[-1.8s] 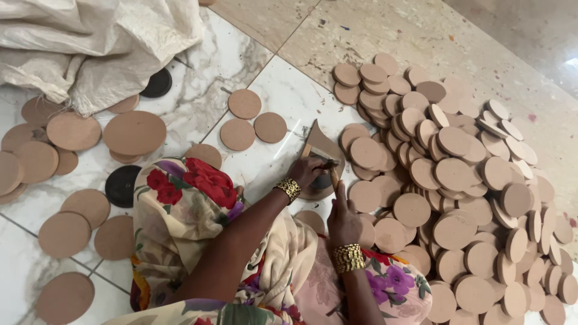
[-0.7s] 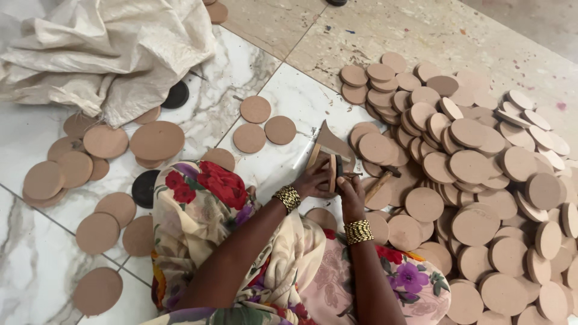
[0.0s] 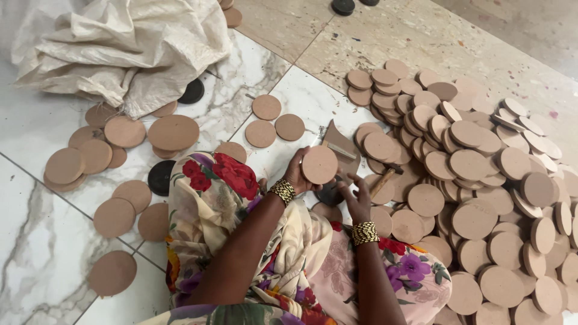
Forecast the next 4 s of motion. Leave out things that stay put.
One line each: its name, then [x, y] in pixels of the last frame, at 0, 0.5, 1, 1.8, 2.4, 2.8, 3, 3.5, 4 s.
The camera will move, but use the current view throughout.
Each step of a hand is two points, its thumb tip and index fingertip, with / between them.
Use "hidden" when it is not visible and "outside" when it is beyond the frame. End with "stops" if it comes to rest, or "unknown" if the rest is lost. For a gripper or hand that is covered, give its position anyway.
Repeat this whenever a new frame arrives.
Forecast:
black disc with center pin: [331, 192] [330, 188] [330, 188] [335, 187] [362, 179] [346, 179] [346, 181] [327, 188] [327, 181]
brown jig board with wooden guide strips: [340, 149] [340, 149] [340, 149] [340, 149] [340, 149] [334, 151] [334, 153] [333, 161] [333, 162]
tan round disc: [320, 164] [340, 181] hidden hidden hidden hidden hidden hidden hidden
tan round disc: [260, 134] [260, 134] [260, 134] [264, 139] [327, 177] [327, 184] [327, 184] hidden hidden
left hand: [305, 144]/[328, 153] [320, 154]/[323, 168] [320, 155]/[320, 163] [277, 152]/[256, 120] [325, 177]/[327, 148] [320, 176]/[314, 157] [318, 176]/[315, 159] [317, 175]/[315, 162] [316, 179]/[314, 166]
right hand: [341, 186]/[349, 175] [358, 182]/[357, 182] [362, 183]/[368, 175] [323, 200]/[339, 191] [352, 188]/[365, 183] [335, 190]/[351, 182] [334, 191]/[351, 182] [323, 209]/[339, 180] [319, 201]/[337, 180]

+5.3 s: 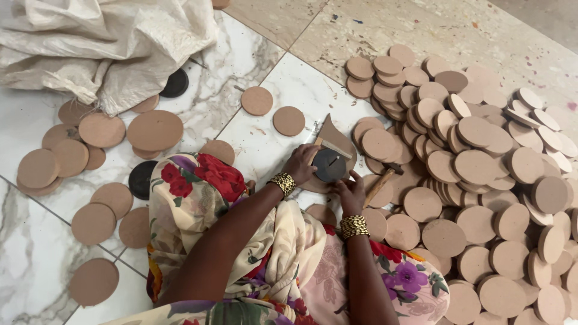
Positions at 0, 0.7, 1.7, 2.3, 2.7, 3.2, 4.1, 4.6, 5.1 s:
wooden-handled hammer: [380, 183] [386, 178] [352, 172] [379, 163] [380, 164] [367, 166] [389, 183] stops
left hand: [318, 169]/[322, 145] [327, 158]/[325, 140] [343, 156]/[338, 154] [343, 157]/[339, 155] [344, 157]/[338, 157] [344, 158]/[340, 155] [314, 154]/[314, 146] [328, 152]/[334, 152] [332, 158]/[337, 151]
right hand: [339, 180]/[350, 168] [372, 183]/[399, 176] [353, 186]/[361, 170] [376, 187]/[391, 172] [374, 188]/[389, 173] [366, 188]/[375, 174] [317, 176]/[335, 156] [337, 175]/[344, 164] [335, 178]/[341, 166]

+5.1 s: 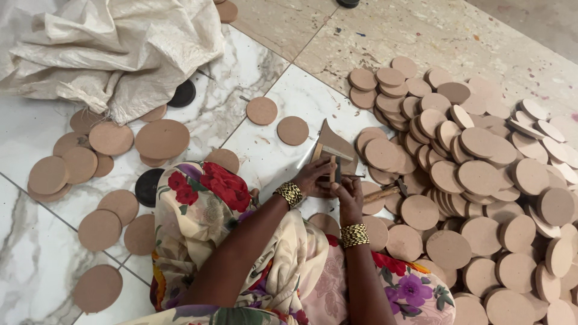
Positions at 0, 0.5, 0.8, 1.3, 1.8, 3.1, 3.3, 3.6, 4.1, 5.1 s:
black disc with center pin: [339, 172] [358, 173] [338, 184] [337, 189] [337, 190] [365, 180] [364, 180] [365, 180] [364, 180] [333, 177]
tan round disc: [332, 172] [326, 162] [321, 161] [387, 171] hidden hidden hidden hidden hidden hidden
tan round disc: [293, 130] [293, 130] [293, 130] [293, 130] [294, 132] [332, 170] [333, 172] [331, 172] [332, 174] hidden
left hand: [332, 167]/[337, 160] [318, 150]/[329, 153] [306, 143]/[327, 151] [319, 153]/[324, 165] [307, 140]/[293, 120] [324, 186]/[330, 159] [324, 179]/[327, 157] [325, 181]/[328, 162] [325, 194]/[321, 150] [313, 181]/[320, 155]
right hand: [335, 186]/[341, 175] [360, 180]/[358, 174] [341, 182]/[353, 175] [399, 183]/[397, 188] [340, 198]/[359, 181] [355, 186]/[368, 182] [353, 186]/[366, 182] [353, 185]/[367, 181] [352, 186]/[366, 182] [332, 196]/[347, 175]

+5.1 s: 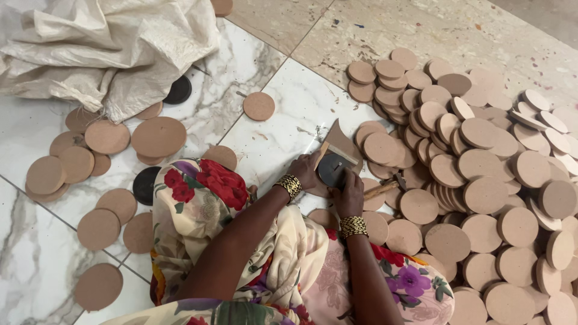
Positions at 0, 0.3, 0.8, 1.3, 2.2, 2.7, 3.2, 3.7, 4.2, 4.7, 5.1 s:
wooden-handled hammer: [382, 189] [382, 189] [382, 189] [382, 189] [366, 187] [355, 179] [365, 176] [370, 179] [401, 188] [387, 194] [387, 194]
left hand: [313, 174]/[320, 148] [317, 175]/[321, 150] [343, 167]/[344, 160] [346, 167]/[343, 163] [348, 168]/[345, 164] [349, 168]/[347, 164] [349, 170]/[345, 165] [347, 168]/[344, 164] [333, 161]/[335, 150] [320, 159]/[319, 155] [336, 170]/[340, 160]
right hand: [332, 190]/[347, 168] [333, 188]/[345, 167] [334, 187]/[345, 165] [339, 186]/[345, 166] [370, 199]/[367, 194] [365, 196]/[377, 179] [368, 199]/[379, 185] [369, 199]/[381, 185] [393, 193]/[408, 183] [322, 183]/[339, 165] [334, 181]/[340, 169]

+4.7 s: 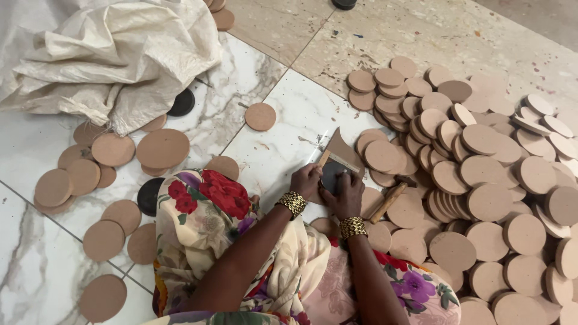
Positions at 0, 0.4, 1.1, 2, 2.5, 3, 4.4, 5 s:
black disc with center pin: [335, 177] [337, 176] [361, 177] [345, 191] [343, 191] [345, 199] [337, 183] [335, 182]
tan round disc: hidden [332, 175] [326, 169] [415, 175] hidden hidden hidden hidden
left hand: [322, 167]/[321, 164] [338, 179]/[342, 168] [320, 159]/[329, 162] [324, 163]/[331, 176] [315, 141]/[309, 136] [285, 137]/[253, 102] [320, 176]/[317, 163] [321, 182]/[321, 163]
right hand: [324, 191]/[341, 173] [336, 190]/[342, 177] [361, 187]/[363, 183] [422, 191]/[421, 190] [336, 205]/[360, 184] [334, 217]/[349, 192] [328, 197]/[345, 177] [333, 202]/[348, 182]

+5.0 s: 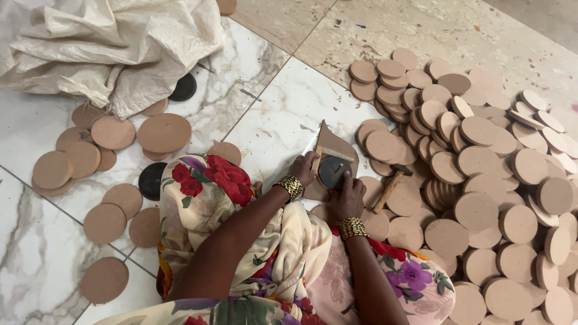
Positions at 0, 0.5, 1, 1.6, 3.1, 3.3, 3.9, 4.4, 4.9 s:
wooden-handled hammer: [389, 190] [389, 190] [394, 182] [394, 181] [362, 176] [397, 179] [352, 180] [353, 179] [397, 183]
left hand: [320, 171]/[320, 152] [318, 173]/[319, 153] [317, 160]/[317, 150] [331, 171]/[336, 160] [345, 169]/[343, 168] [345, 171]/[341, 168] [345, 169]/[341, 167] [344, 170]/[342, 167] [323, 150]/[324, 145]
right hand: [331, 191]/[347, 171] [328, 189]/[345, 169] [371, 183]/[376, 171] [361, 180]/[368, 174] [365, 198]/[372, 183] [384, 206]/[399, 193] [358, 200]/[362, 187] [356, 199]/[361, 184] [332, 184]/[359, 163]

